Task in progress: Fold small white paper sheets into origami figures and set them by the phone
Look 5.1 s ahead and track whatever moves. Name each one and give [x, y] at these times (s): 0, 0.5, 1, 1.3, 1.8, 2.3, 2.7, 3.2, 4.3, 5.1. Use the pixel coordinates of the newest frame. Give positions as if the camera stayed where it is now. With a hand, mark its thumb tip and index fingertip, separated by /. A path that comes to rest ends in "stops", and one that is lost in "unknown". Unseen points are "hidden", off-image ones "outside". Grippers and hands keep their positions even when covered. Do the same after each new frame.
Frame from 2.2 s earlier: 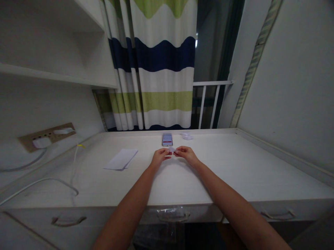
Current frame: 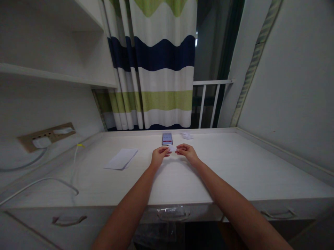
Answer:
left hand: [171, 149]/[170, 149] [171, 150]/[171, 147] [175, 154]/[173, 153] [175, 154]/[173, 153] [176, 155]/[174, 155] [176, 155]/[174, 157] [175, 153]/[175, 156] [174, 151]/[174, 156] [177, 157]/[174, 156] [175, 155]/[172, 151]

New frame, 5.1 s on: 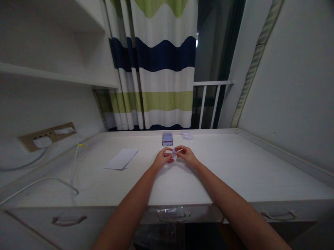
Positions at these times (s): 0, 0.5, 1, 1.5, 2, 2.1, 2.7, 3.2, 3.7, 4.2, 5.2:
left hand: [176, 155]/[172, 151] [173, 154]/[172, 150] [173, 152]/[171, 151] [175, 159]/[171, 148] [175, 159]/[175, 158] [175, 159]/[175, 158] [178, 160]/[176, 160] [176, 158]/[175, 159] [174, 154]/[173, 155] [173, 154]/[172, 155] [169, 149]/[167, 149]

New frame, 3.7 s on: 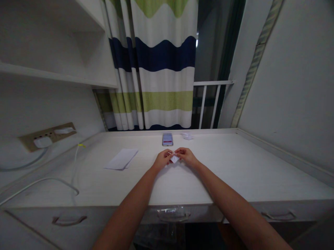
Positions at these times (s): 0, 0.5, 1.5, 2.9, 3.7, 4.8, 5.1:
folded white origami paper: [174, 158] [174, 158] [172, 154] [171, 151] [172, 150] [174, 151] [174, 152]
left hand: [174, 154]/[173, 155] [174, 154]/[173, 154] [169, 149]/[167, 149] [165, 146]/[164, 147] [171, 154]/[170, 147] [172, 154]/[172, 154] [172, 154]/[172, 153]

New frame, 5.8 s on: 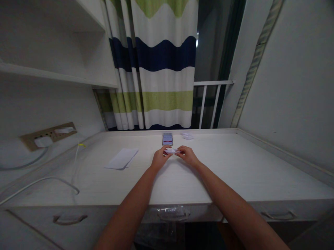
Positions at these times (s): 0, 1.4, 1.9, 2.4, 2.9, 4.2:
left hand: [172, 155]/[172, 148] [175, 157]/[173, 156] [174, 157]/[172, 156] [174, 154]/[172, 154] [173, 152]/[171, 153] [167, 147]/[169, 150]

